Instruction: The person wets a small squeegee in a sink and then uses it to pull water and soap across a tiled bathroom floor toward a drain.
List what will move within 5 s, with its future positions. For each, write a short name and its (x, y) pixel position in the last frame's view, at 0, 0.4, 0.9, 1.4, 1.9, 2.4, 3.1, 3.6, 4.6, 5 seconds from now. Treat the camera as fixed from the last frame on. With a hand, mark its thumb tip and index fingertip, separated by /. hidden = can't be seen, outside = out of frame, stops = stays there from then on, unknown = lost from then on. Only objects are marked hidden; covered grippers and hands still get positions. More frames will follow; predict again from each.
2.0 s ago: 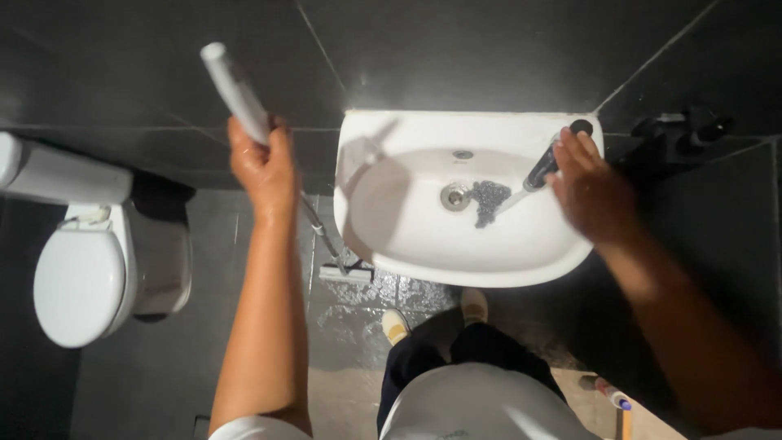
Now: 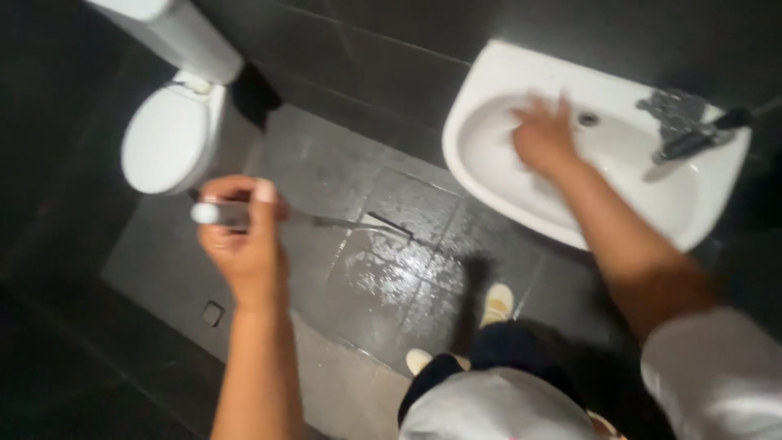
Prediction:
long-handled white floor squeegee: (305, 220) (334, 274) (349, 278) (350, 285) (427, 254) (373, 199) (315, 193) (292, 209) (223, 226) (154, 171)
left hand: (266, 191)/(254, 192) (326, 293)/(316, 310) (274, 339)/(292, 354) (276, 359)/(284, 362) (353, 253)/(359, 263) (305, 213)/(310, 240) (239, 217)/(234, 224) (208, 199)/(207, 220) (106, 230)/(113, 246) (29, 170)/(47, 196)
right hand: (516, 146)/(497, 134) (335, 278)/(357, 276) (335, 257)/(357, 263) (347, 267)/(365, 273) (428, 260)/(430, 261) (359, 218)/(384, 222) (326, 204)/(344, 212) (315, 213)/(325, 218) (266, 225)/(279, 229) (189, 180)/(204, 181)

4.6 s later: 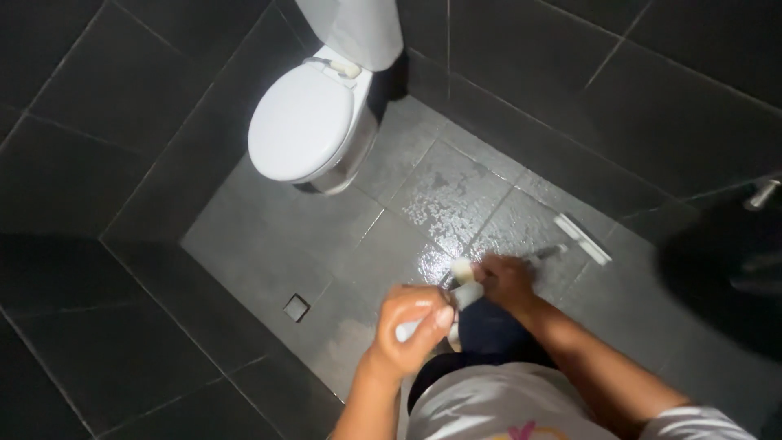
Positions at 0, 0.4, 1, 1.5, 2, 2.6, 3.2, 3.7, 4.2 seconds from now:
long-handled white floor squeegee: (486, 284) (415, 199) (395, 144) (399, 132) (367, 110) (339, 180) (251, 272) (298, 233) (286, 239)
left hand: (451, 311)/(440, 326) (356, 207)/(363, 242) (353, 133)/(342, 154) (344, 105)/(342, 127) (347, 102)/(348, 123) (309, 214)/(293, 225) (141, 352)/(130, 356) (252, 291)/(245, 296) (236, 309)/(229, 312)
right hand: (474, 266)/(487, 273) (400, 197)/(417, 202) (382, 167)/(402, 173) (394, 165)/(410, 164) (355, 136)/(373, 135) (346, 203)/(365, 199) (264, 300)/(278, 292) (313, 241)/(326, 238) (310, 243)/(320, 239)

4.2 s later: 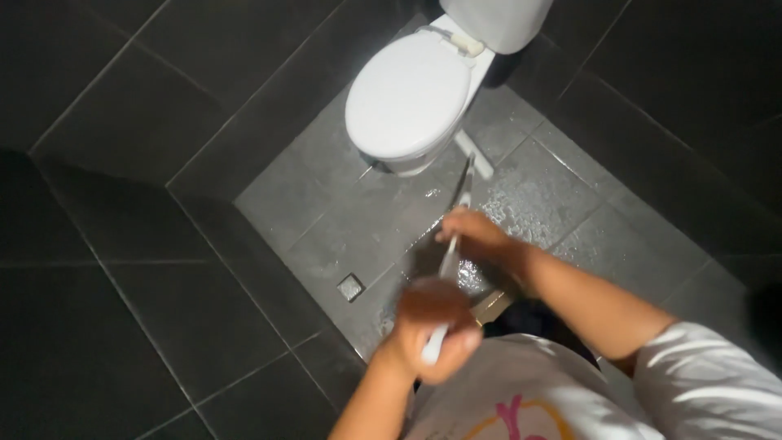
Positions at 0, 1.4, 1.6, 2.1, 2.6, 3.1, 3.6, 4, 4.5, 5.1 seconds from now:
long-handled white floor squeegee: (455, 240) (627, 305) (621, 249) (562, 313) (485, 329) (395, 304) (359, 311) (319, 347) (290, 279) (278, 209)
left hand: (472, 331)/(459, 333) outside (716, 339)/(709, 349) outside outside (440, 398)/(436, 394) (373, 419)/(373, 424) outside (264, 372)/(288, 345) (222, 265)/(253, 272)
right hand: (440, 240)/(451, 237) (561, 299)/(569, 296) (563, 249)/(570, 246) (502, 309)/(519, 303) (465, 330)/(469, 320) (385, 299)/(390, 294) (358, 294)/(361, 298) (334, 351)/(337, 348) (300, 264)/(303, 267) (307, 223)/(294, 228)

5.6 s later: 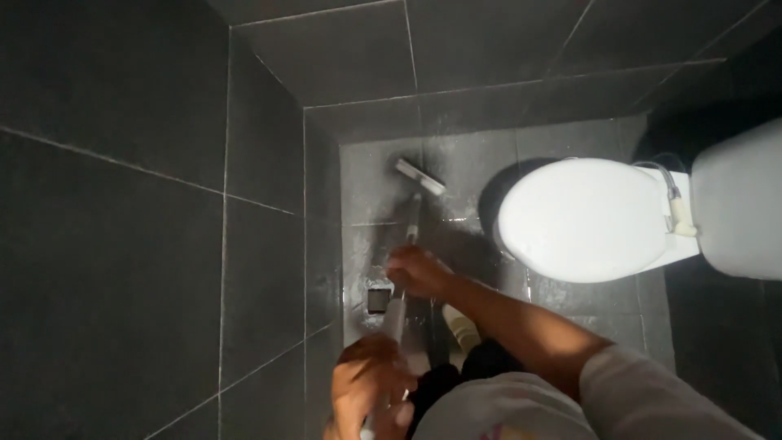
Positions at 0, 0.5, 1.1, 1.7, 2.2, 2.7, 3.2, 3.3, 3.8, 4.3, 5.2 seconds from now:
long-handled white floor squeegee: (404, 271) (456, 242) (476, 231) (360, 267) (372, 279) (357, 353) (352, 380) (363, 393) (375, 325) (410, 283) (360, 344)
left hand: (403, 395)/(407, 384) (419, 326)/(414, 314) (458, 302)/(461, 300) (359, 371)/(360, 367) (403, 372)/(400, 372) outside outside outside outside (443, 409)/(433, 415) outside
right hand: (388, 273)/(397, 274) (453, 246)/(447, 242) (469, 236)/(461, 229) (350, 281)/(361, 276) (362, 276)/(372, 271) (362, 332)/(367, 340) (362, 363)/(370, 356) (373, 362)/(378, 362) (375, 309)/(387, 304) (408, 262)/(405, 263) (363, 302)/(364, 311)

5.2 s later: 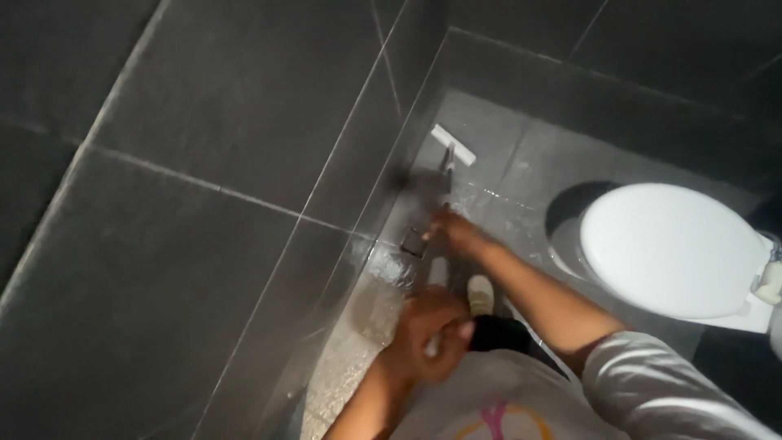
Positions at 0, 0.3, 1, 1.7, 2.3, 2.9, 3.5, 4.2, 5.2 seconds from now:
long-handled white floor squeegee: (442, 232) (399, 285) (423, 341) (419, 360) (475, 408) (476, 369) (455, 438) outside outside
left hand: (467, 326)/(463, 329) (399, 407)/(387, 411) outside outside outside outside outside outside outside
right hand: (433, 217)/(429, 224) (400, 296)/(398, 294) (435, 329)/(429, 322) (427, 345)/(422, 334) (449, 370)/(452, 370) (446, 340)/(449, 337) (437, 377)/(441, 376) (377, 427)/(384, 421) outside

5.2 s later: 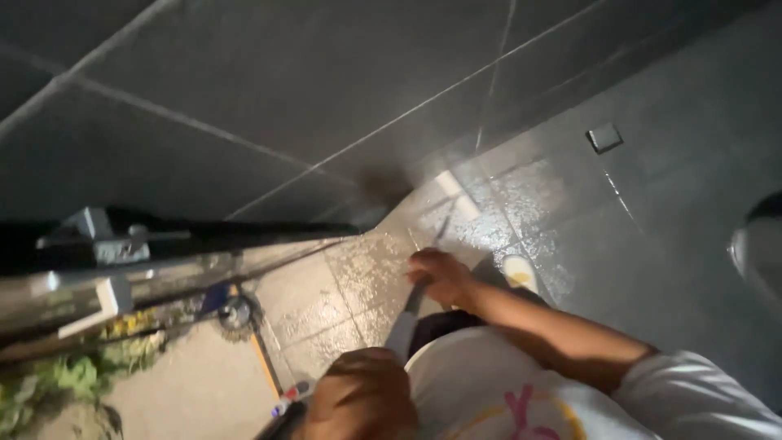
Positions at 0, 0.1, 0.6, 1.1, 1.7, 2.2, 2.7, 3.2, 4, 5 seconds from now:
long-handled white floor squeegee: (422, 279) (410, 287) (504, 255) (540, 206) (489, 249) (447, 235) (403, 320) (315, 374) (276, 405) (277, 412)
black-framed door with silver handle: (159, 263) (159, 263) (159, 263) (159, 263) (96, 354) outside outside stops
left hand: (430, 393)/(425, 399) (424, 418)/(416, 423) (558, 364)/(544, 378) (204, 270)/(122, 283) (182, 394)/(129, 412) outside outside outside outside outside
right hand: (421, 265)/(421, 263) (400, 290)/(410, 286) (486, 237)/(485, 242) (491, 219)/(490, 220) (454, 252)/(466, 253) (426, 247)/(436, 241) (412, 292)/(410, 289) (332, 359)/(337, 353) (304, 373)/(315, 365) (314, 364)/(320, 362)

